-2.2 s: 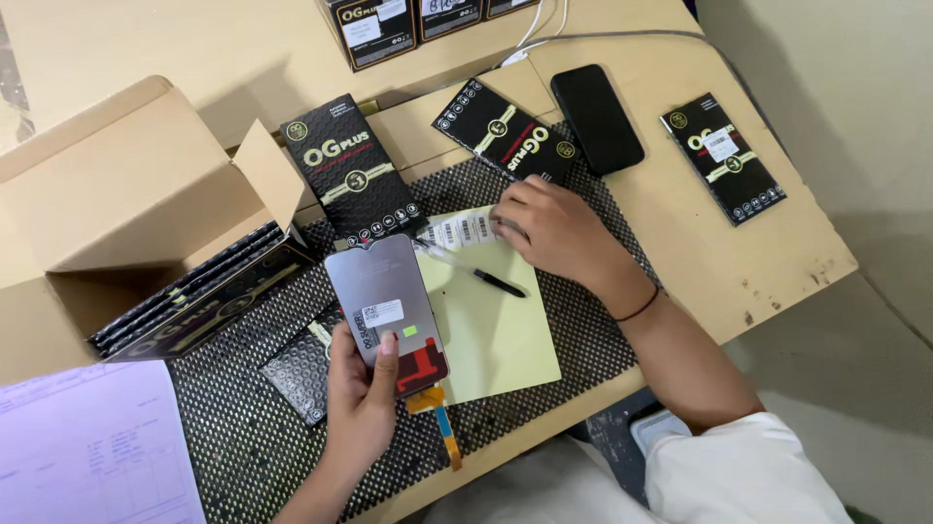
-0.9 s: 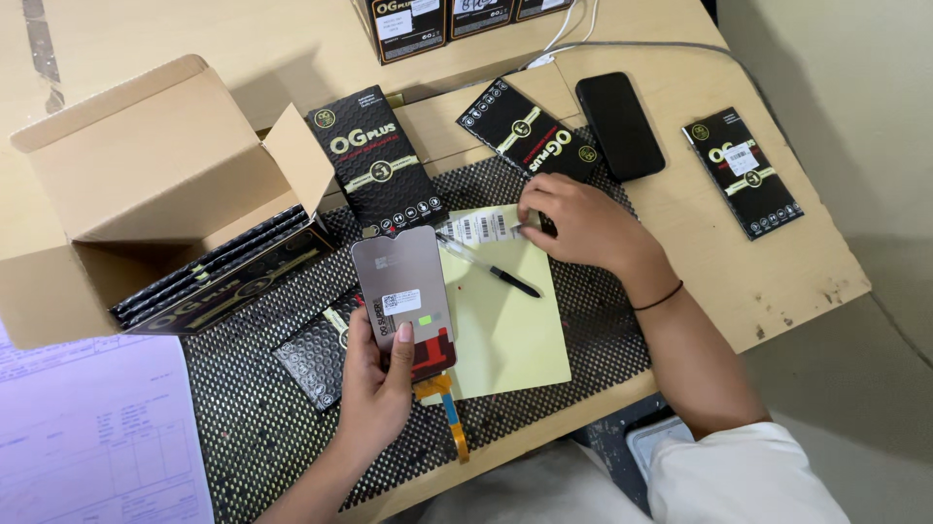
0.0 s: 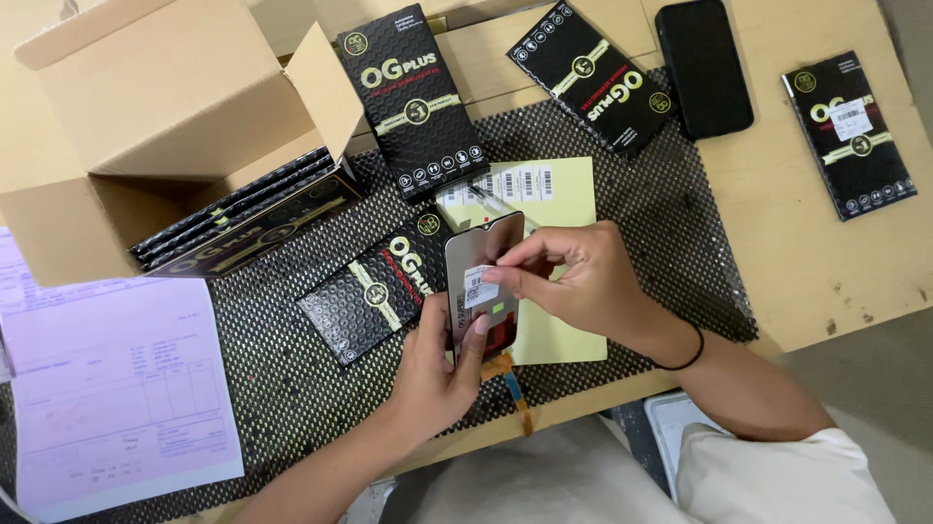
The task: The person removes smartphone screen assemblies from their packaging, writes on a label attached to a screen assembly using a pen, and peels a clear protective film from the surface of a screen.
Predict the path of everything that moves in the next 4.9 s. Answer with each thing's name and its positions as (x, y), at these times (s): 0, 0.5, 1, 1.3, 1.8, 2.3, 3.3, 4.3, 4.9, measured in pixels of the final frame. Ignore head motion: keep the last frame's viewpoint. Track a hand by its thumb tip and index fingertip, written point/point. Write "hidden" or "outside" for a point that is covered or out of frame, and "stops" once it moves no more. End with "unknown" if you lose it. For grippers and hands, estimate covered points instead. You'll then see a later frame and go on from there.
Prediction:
phone screen assembly with orange flex cable: (484, 287) (474, 304) (431, 311) (426, 287) (460, 302) (470, 311) (469, 309) (467, 308) (451, 321)
black and clear pen: (488, 198) (488, 198) (488, 198) (527, 225) (523, 304) (505, 306) (533, 309) (565, 316) (497, 241)
small white barcode sticker: (481, 279) (470, 284) (426, 285) (410, 270) (448, 294) (464, 307) (463, 305) (460, 302) (440, 293)
left hand: (481, 325)/(470, 316) (473, 318)/(471, 296) (404, 291)/(420, 283) (409, 295)/(390, 251) (465, 325)/(442, 301) (478, 345)/(456, 324) (475, 344)/(454, 328) (474, 337)/(454, 321) (453, 311)/(424, 275)
right hand: (490, 277)/(499, 269) (497, 275)/(497, 228) (543, 231)/(536, 188) (568, 265)/(565, 255) (483, 304)/(514, 300) (491, 288)/(523, 306) (492, 278)/(524, 306) (491, 281)/(523, 306) (512, 248)/(521, 218)

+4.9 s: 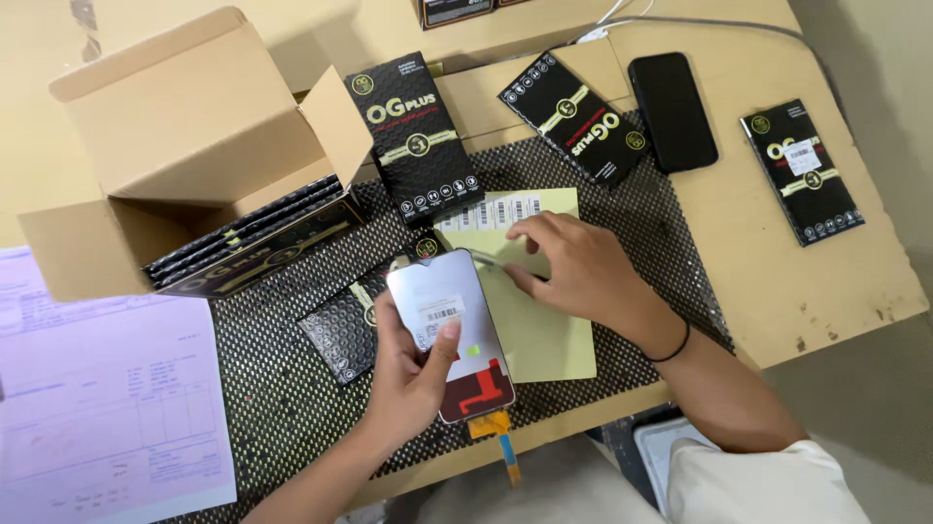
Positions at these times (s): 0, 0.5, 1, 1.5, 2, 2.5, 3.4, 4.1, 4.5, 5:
phone screen assembly with orange flex cable: (450, 336) (525, 251) (538, 199) hidden hidden hidden hidden hidden hidden hidden
phone screen assembly with orange flex cable: hidden hidden hidden hidden hidden hidden hidden (510, 241) (541, 241) (492, 268)
black and clear pen: (493, 262) (513, 291) stops
black OG Plus bubble sleeve: (364, 316) (406, 297) (434, 302) (400, 302) (182, 261) (246, 198) hidden hidden hidden hidden
black OG Plus bubble sleeve: (413, 134) (413, 134) (413, 134) (413, 134) (413, 134) (413, 134) (435, 306) (448, 293) (395, 333) (356, 334)
small white barcode sticker: (440, 310) (534, 219) (569, 181) hidden hidden hidden hidden hidden hidden hidden
left hand: (453, 327)/(425, 294) (451, 312)/(399, 245) (470, 322)/(399, 250) (463, 319)/(403, 246) (171, 281)/(194, 246) (208, 206)/(224, 161) (487, 365)/(384, 257) (461, 341)/(440, 282) (478, 343)/(454, 270) (460, 331)/(470, 287)
right hand: (507, 269)/(514, 241) (576, 204)/(565, 163) (613, 193)/(635, 144) (479, 294)/(470, 267) (510, 258)/(502, 231) (477, 237)/(470, 207) (460, 418)/(435, 340) (560, 208)/(541, 220) (625, 196)/(609, 225) (567, 231)/(567, 155)

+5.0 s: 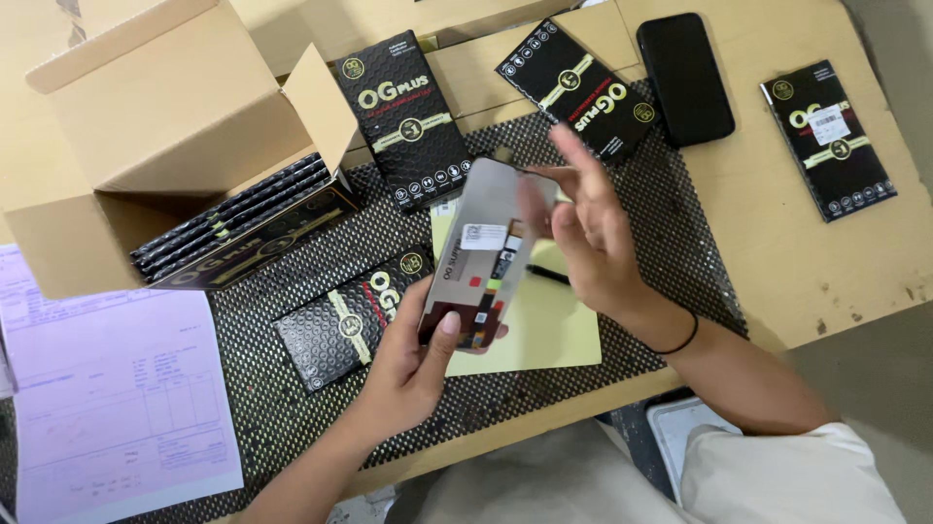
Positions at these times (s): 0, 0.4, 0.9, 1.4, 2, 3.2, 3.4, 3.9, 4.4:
phone screen assembly with orange flex cable: (485, 255) (470, 250) (463, 244) (425, 226) (470, 211) (459, 222) (465, 218) (520, 152) (529, 141)
left hand: (452, 322)/(464, 275) (448, 321)/(448, 269) (449, 310)/(450, 264) (458, 344)/(416, 262) (466, 332)/(506, 345) (496, 355)/(496, 322) (498, 350)/(500, 322) (492, 349)/(503, 328) (504, 381)/(511, 363)
right hand: (563, 214)/(566, 131) (488, 265)/(512, 254) (491, 283)/(501, 257) (496, 314)/(484, 211) (498, 298)/(489, 280) (481, 313)/(472, 289) (487, 311)/(477, 285) (528, 241)/(521, 219) (538, 201)/(529, 173)

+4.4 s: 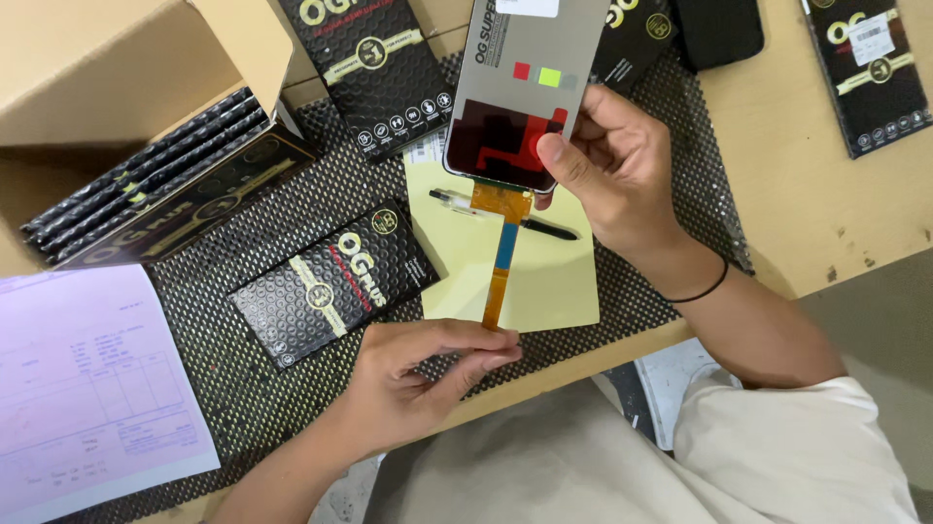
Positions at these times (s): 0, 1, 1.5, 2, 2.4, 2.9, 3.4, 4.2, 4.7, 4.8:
phone screen assembly with orange flex cable: (528, 58) (446, 146) (413, 277) (391, 278) (340, 247) (335, 228) (380, 195) (354, 164) (378, 162) (398, 172)
clear printed protective film: hidden hidden hidden hidden (340, 247) (335, 228) (380, 195) (472, 283) (493, 287) (501, 296)
left hand: (500, 362)/(507, 342) (490, 330)/(479, 337) (475, 350)/(470, 333) (371, 358)/(375, 334) (255, 290)/(227, 269) (237, 251)/(211, 237) (294, 248)/(298, 243) (387, 257)/(360, 291) (390, 313)/(346, 237) (393, 320)/(360, 245)
right hand: (539, 142)/(526, 103) (480, 229)/(465, 203) (462, 293)/(437, 305) (479, 254)/(486, 242) (503, 198)/(475, 177) (516, 161)/(499, 134) (492, 197)/(487, 164) (550, 292)/(555, 290) (619, 220)/(625, 205) (627, 238)/(630, 215)

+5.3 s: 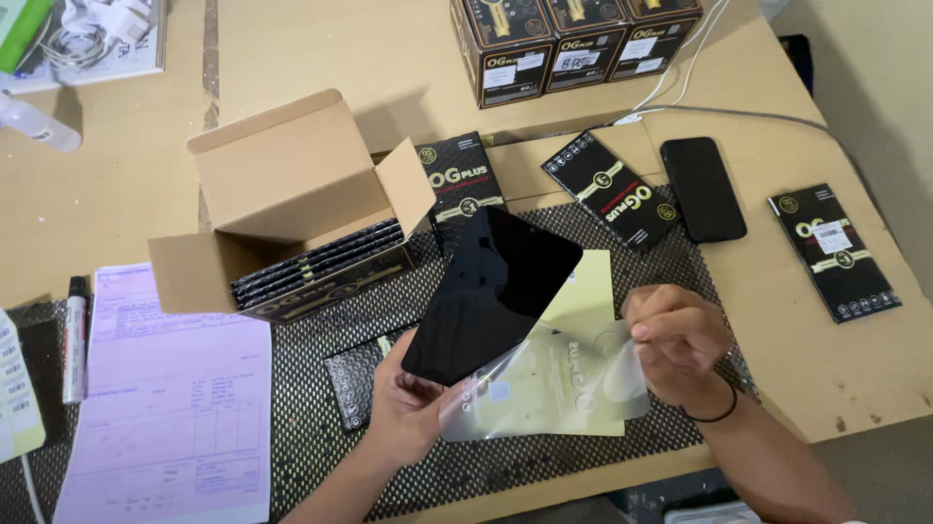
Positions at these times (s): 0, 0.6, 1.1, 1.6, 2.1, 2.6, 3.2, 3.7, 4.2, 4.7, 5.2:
phone screen assembly with orange flex cable: (491, 297) (483, 293) (483, 304) (516, 368) (506, 357) (496, 293) (499, 297) (491, 287) (496, 298) (498, 305) (540, 352)
clear printed protective film: (545, 381) (536, 377) (514, 308) (520, 344) (511, 348) (524, 332) (529, 318) (491, 287) (497, 298) (498, 305) hidden
left hand: (472, 383)/(457, 323) (466, 378)/(455, 328) (461, 357)/(462, 313) (444, 350)/(476, 345) (443, 342)/(461, 373) (458, 357)/(466, 330) (480, 364)/(481, 332) (467, 345)/(463, 307) (474, 347)/(477, 315) (458, 348)/(465, 318) (477, 359)/(530, 357)
right hand: (641, 348)/(637, 337) (633, 338)/(627, 329) (591, 287)/(598, 290) (601, 288)/(608, 303) (605, 306)/(606, 315) (612, 308)/(612, 312) (615, 290)/(619, 294) (550, 318)/(545, 306) (533, 302)/(517, 290) (593, 273)/(572, 249) (547, 325)/(569, 313)

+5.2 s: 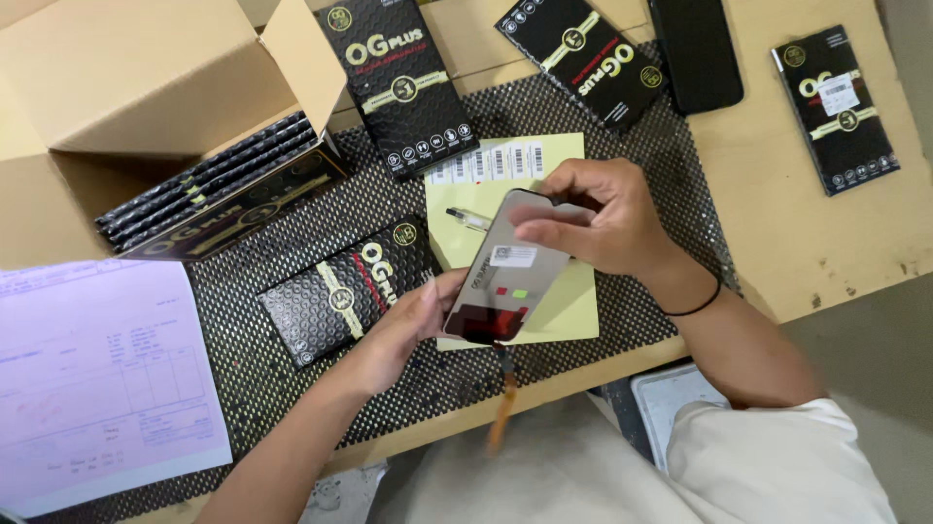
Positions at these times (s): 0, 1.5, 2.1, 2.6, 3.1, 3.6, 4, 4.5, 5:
phone screen assembly with orange flex cable: (510, 266) (361, 204) (367, 205) (445, 233) (464, 243) (425, 254) (364, 228) (431, 255) (446, 268)
black and clear pen: (475, 220) (475, 220) (475, 220) (475, 220) (475, 220) (475, 220) (511, 239) (583, 260) (587, 279)
small white barcode sticker: (536, 160) (536, 160) (544, 163) (493, 234) (469, 264) (433, 263) (375, 240) (446, 267) (464, 284)
left hand: (433, 285)/(499, 272) (429, 279)/(371, 226) (439, 281)/(383, 219) (479, 298)/(457, 260) (489, 300)/(475, 273) (417, 270)/(421, 236) (386, 257)/(345, 212) (467, 300)/(423, 237) (481, 317)/(441, 254)
right hand: (517, 234)/(543, 216) (527, 159)/(535, 144) (548, 164)/(559, 169) (505, 230)/(509, 216) (468, 259)/(493, 242) (479, 249)/(466, 209) (546, 262)/(543, 252) (489, 276)/(515, 264) (490, 265)/(525, 280)

